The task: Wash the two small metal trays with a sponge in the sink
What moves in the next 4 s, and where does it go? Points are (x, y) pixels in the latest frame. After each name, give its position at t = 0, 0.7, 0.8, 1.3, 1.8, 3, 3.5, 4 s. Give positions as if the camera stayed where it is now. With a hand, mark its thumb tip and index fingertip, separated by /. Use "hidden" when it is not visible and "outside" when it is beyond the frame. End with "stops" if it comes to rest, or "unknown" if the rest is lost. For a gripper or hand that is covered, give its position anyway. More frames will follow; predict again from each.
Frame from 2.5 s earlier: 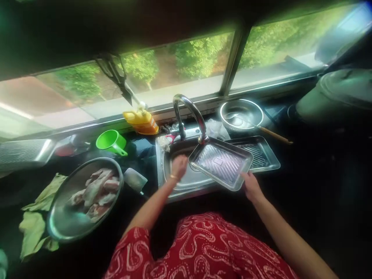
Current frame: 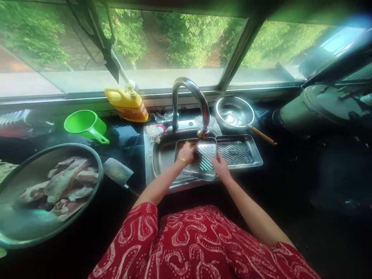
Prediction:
small ribbed metal tray: (198, 159) (199, 147) (198, 148) (195, 151) (197, 151) (181, 158) (182, 159) (195, 159)
yellow-brown sponge: (192, 147) (189, 161) (186, 161) (210, 164) (183, 149) hidden (202, 152) (179, 146)
left hand: (194, 152)/(198, 146) (190, 159)/(190, 158) (186, 156)/(188, 156) (206, 163)/(213, 163) (183, 149)/(184, 146) unknown

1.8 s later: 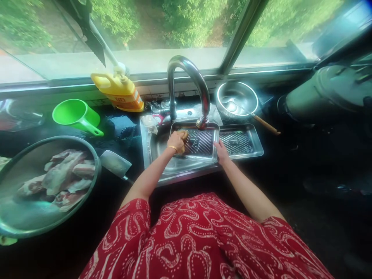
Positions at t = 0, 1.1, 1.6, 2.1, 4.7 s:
small ribbed metal tray: (196, 143) (180, 149) (180, 151) (194, 150) (204, 136)
yellow-brown sponge: (182, 140) hidden (202, 143) (177, 137) (160, 164)
right hand: (213, 142)/(213, 136) (205, 145)/(199, 146) (204, 146)/(199, 148) (207, 147)/(209, 142) (216, 130)/(220, 123)

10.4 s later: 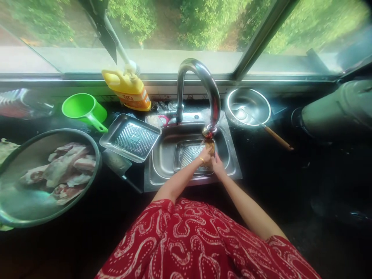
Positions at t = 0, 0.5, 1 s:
yellow-brown sponge: (210, 150) (188, 151) hidden
left hand: (210, 155)/(210, 147) (184, 153)/(186, 148) unknown

